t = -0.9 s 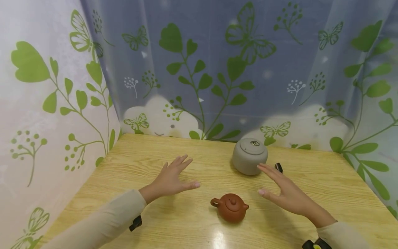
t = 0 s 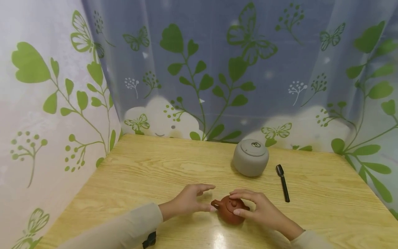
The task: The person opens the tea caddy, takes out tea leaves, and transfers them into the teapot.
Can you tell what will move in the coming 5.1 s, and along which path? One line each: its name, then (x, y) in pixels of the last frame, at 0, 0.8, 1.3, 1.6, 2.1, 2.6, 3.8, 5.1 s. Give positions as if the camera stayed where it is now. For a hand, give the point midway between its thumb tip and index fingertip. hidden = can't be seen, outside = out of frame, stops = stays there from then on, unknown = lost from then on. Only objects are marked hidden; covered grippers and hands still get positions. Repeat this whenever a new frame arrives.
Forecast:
red clay teapot lid: (233, 204) (233, 205) (233, 205) (234, 204) (244, 198) (257, 203) (256, 209) (257, 209)
left hand: (215, 193) (217, 200) (217, 200) (218, 200) (217, 201) (217, 201) (218, 201) (217, 170)
right hand: (230, 200) (230, 199) (230, 199) (231, 198) (241, 192) (253, 196) (252, 204) (262, 167)

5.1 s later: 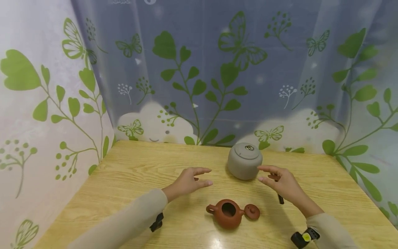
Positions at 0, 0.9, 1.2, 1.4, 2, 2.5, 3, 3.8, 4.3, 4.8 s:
grey tea caddy lid: (246, 150) (246, 150) (246, 150) (247, 150) (246, 150) (246, 150) (246, 150) (263, 149) (288, 156) (301, 170)
left hand: (212, 174) (230, 153) (233, 152) (235, 153) stops
right hand: (255, 170) (245, 148) (244, 147) (243, 148) (242, 148) (242, 148) (242, 148) (258, 146) (282, 153) (295, 167)

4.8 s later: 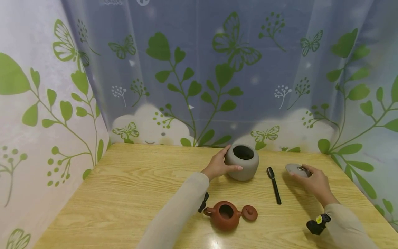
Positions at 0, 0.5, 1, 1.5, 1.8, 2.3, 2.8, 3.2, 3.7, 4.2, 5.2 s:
grey tea caddy lid: (297, 170) (297, 177) stops
black tea scoop: (274, 185) (274, 185) (274, 185) (274, 185) (274, 185) (274, 185) (274, 185) (275, 185) (275, 185) (274, 185) (281, 175)
right hand: (291, 166) (293, 172) (292, 175) (292, 175) (292, 175) (290, 171) (274, 176) (271, 180) (271, 183) (272, 185) (276, 173)

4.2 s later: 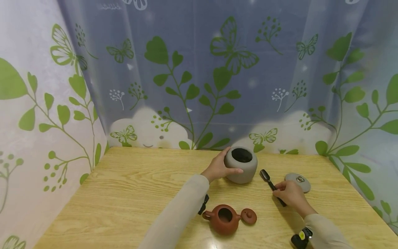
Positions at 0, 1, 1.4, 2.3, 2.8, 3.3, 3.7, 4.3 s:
black tea scoop: (273, 187) (280, 177) (281, 169) (284, 165) (285, 161) (274, 153) (261, 153) (254, 152)
right hand: (271, 187) (275, 175) (278, 167) (284, 160) (288, 155) (277, 150) (264, 149) (252, 149)

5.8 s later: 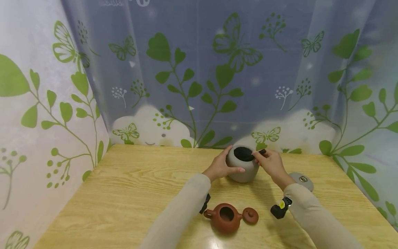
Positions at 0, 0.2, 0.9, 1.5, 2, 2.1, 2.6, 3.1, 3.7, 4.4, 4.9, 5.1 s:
black tea scoop: (254, 155) (255, 156) (255, 157) (258, 155) (261, 154) (261, 154) (265, 155) (262, 164) (250, 187) (245, 198) (241, 200) (240, 201)
scoopful of dark tea leaves: hidden hidden hidden (244, 158) (246, 155) (246, 155) (247, 156) (243, 165) (234, 194) (230, 210) stops
right hand: (251, 154) (252, 154) (254, 152) (260, 151) (265, 149) (266, 149) (269, 150) (266, 157) (255, 177) (249, 187) (242, 189) (240, 190)

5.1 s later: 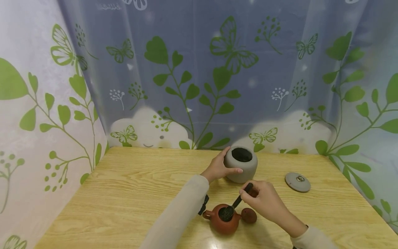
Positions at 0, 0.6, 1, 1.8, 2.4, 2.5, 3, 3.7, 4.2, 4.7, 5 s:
black tea scoop: (238, 201) (238, 200) (239, 199) (239, 198) (240, 198) (240, 198) (240, 196) (247, 187) (255, 172) (263, 155) (260, 151)
right hand: (238, 190) (237, 190) (237, 190) (239, 190) (243, 188) (242, 188) (241, 186) (251, 176) (259, 164) (267, 149) (263, 146)

